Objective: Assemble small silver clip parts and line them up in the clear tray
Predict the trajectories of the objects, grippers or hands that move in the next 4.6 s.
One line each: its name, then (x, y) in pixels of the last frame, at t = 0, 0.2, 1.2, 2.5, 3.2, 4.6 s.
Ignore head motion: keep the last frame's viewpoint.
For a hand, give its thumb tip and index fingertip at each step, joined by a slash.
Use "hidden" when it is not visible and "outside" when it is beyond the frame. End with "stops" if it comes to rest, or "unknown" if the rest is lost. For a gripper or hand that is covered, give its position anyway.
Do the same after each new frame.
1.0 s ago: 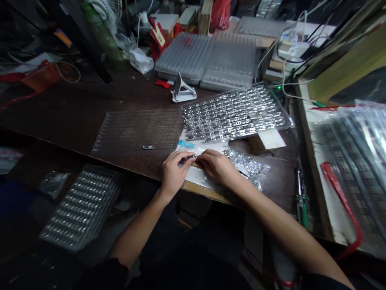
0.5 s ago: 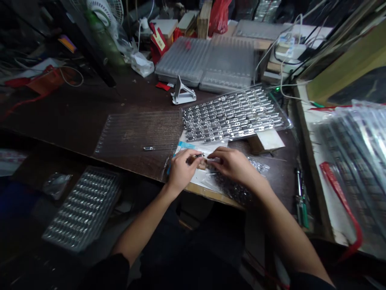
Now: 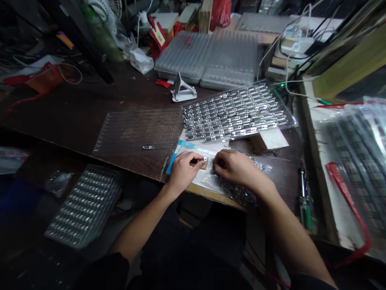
small silver clip: (201, 160) (200, 160) (196, 161) (162, 146) (147, 149) (147, 149)
small silver clip: hidden hidden hidden hidden (204, 139) (194, 162)
left hand: (204, 161)/(202, 160) (204, 161)/(203, 160) (204, 162)/(203, 160) (167, 145)/(167, 145) (209, 139)/(209, 138) (196, 161)/(196, 159)
right hand: (218, 166)/(217, 166) (216, 160)/(212, 159) (213, 156)/(209, 156) (201, 165)/(199, 166) (222, 166)/(221, 166) (203, 157)/(199, 160)

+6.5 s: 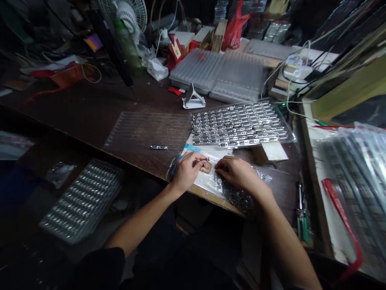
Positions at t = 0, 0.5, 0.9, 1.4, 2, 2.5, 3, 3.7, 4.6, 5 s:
small silver clip: (204, 160) (173, 146) (164, 148) stops
small silver clip: hidden hidden hidden hidden (212, 141) (198, 163) (199, 164) (191, 158) (206, 164) (206, 163)
left hand: (204, 162)/(205, 162) (173, 147)/(174, 146) (164, 148)/(165, 146) (198, 147)/(201, 144) (215, 144)/(215, 143) (198, 163)/(199, 161) (200, 164)/(200, 164) (192, 158)/(193, 157) (209, 165)/(208, 164) (208, 166)/(208, 165)
right hand: (218, 170)/(217, 169) (220, 169)/(219, 168) (207, 165)/(199, 166) (206, 165)/(199, 164) (207, 165)/(199, 166) (212, 167)/(211, 162) (218, 171)/(218, 170) (209, 163)/(204, 164) (222, 170)/(219, 170) (221, 161)/(216, 160)

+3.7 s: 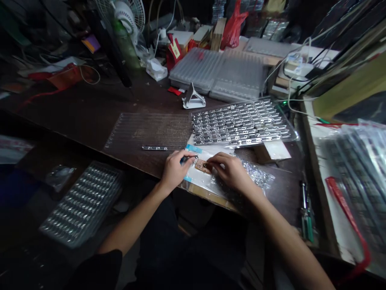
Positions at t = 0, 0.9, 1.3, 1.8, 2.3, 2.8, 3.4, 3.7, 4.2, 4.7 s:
small silver clip: (192, 158) (211, 162) (211, 161) (190, 157) (177, 146) (174, 148) stops
small silver clip: hidden hidden hidden hidden hidden hidden hidden (234, 137) (194, 160) (203, 164)
left hand: (194, 158)/(195, 157) (211, 165)/(210, 164) (210, 166)/(210, 165) (191, 160)/(192, 158) (175, 148)/(175, 147) (167, 147)/(169, 144) (234, 142)/(234, 140) (233, 141)/(232, 141) (194, 161)/(196, 160) (204, 165)/(205, 163)
right hand: (211, 163)/(206, 164) (224, 169)/(221, 170) (223, 161)/(218, 160) (206, 169)/(199, 169) (224, 158)/(221, 156) (226, 171)/(222, 171) (234, 160)/(228, 160) (230, 161)/(227, 161) (223, 160)/(218, 158) (219, 159)/(215, 160)

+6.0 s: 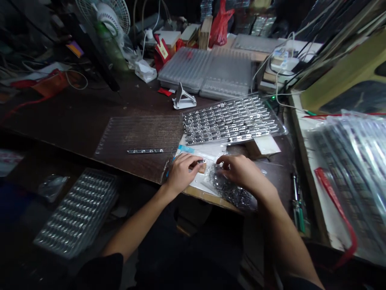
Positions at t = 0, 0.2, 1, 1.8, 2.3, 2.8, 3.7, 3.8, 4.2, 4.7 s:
small silver clip: (201, 162) (202, 162) (201, 164) (166, 150) (158, 150) stops
small silver clip: hidden hidden hidden hidden hidden (234, 135) (195, 164) (195, 164) (195, 165) (190, 160)
left hand: (202, 163)/(203, 160) (203, 164)/(204, 161) (201, 164)/(203, 162) (164, 150)/(165, 150) (217, 139)/(219, 138) (235, 137)/(235, 136) (196, 165)/(196, 163) (197, 165)/(197, 163) (197, 166)/(196, 164) (193, 161)/(194, 160)
right hand: (220, 171)/(218, 165) (219, 174)/(219, 168) (211, 159)/(209, 159) (211, 163)/(209, 160) (216, 168)/(214, 168) (219, 164)/(212, 164) (208, 162)/(203, 162) (208, 162)/(203, 162) (207, 162)/(201, 162) (203, 163)/(198, 164)

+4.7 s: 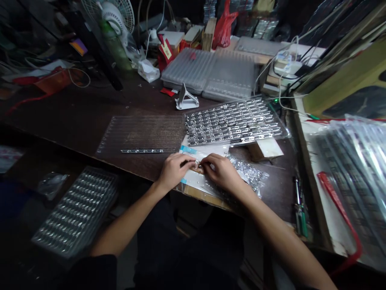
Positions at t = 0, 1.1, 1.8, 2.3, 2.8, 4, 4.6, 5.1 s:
small silver clip: (192, 161) (199, 163) (203, 165) (203, 165) (171, 148) (165, 151) stops
small silver clip: hidden hidden hidden hidden hidden (247, 132) (196, 155) (197, 167)
left hand: (195, 162)/(196, 161) (202, 164)/(203, 161) (205, 167)/(205, 165) (203, 165)/(204, 165) (171, 148)/(172, 147) (249, 138)/(248, 137) (199, 155)/(201, 154) (199, 166)/(199, 165)
right hand: (205, 165)/(200, 165) (220, 179)/(217, 169) (221, 168)/(214, 167) (214, 159)/(212, 161) (200, 168)/(196, 168) (221, 172)/(217, 172) (219, 161)/(215, 161) (212, 163)/(205, 163)

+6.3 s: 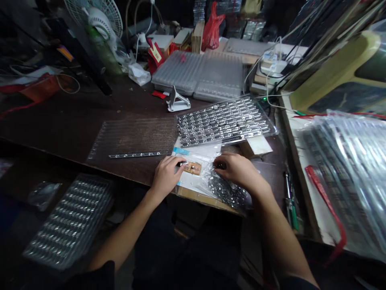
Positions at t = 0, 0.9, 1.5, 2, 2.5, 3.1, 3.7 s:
small silver clip: (183, 164) (196, 166) (189, 161) (168, 153) (163, 153) (155, 153) (155, 153)
small silver clip: hidden hidden hidden hidden hidden (248, 130) (190, 164)
left hand: (184, 164)/(185, 161) (198, 167)/(198, 165) (192, 162)/(193, 161) (168, 152)/(169, 151) (161, 152)/(163, 147) (249, 135)/(247, 135) (190, 164)/(190, 162)
right hand: (216, 168)/(215, 165) (214, 164)/(211, 163) (204, 164)/(199, 163) (195, 169)/(189, 167) (214, 169)/(212, 168) (216, 162)/(211, 159) (208, 164)/(201, 164)

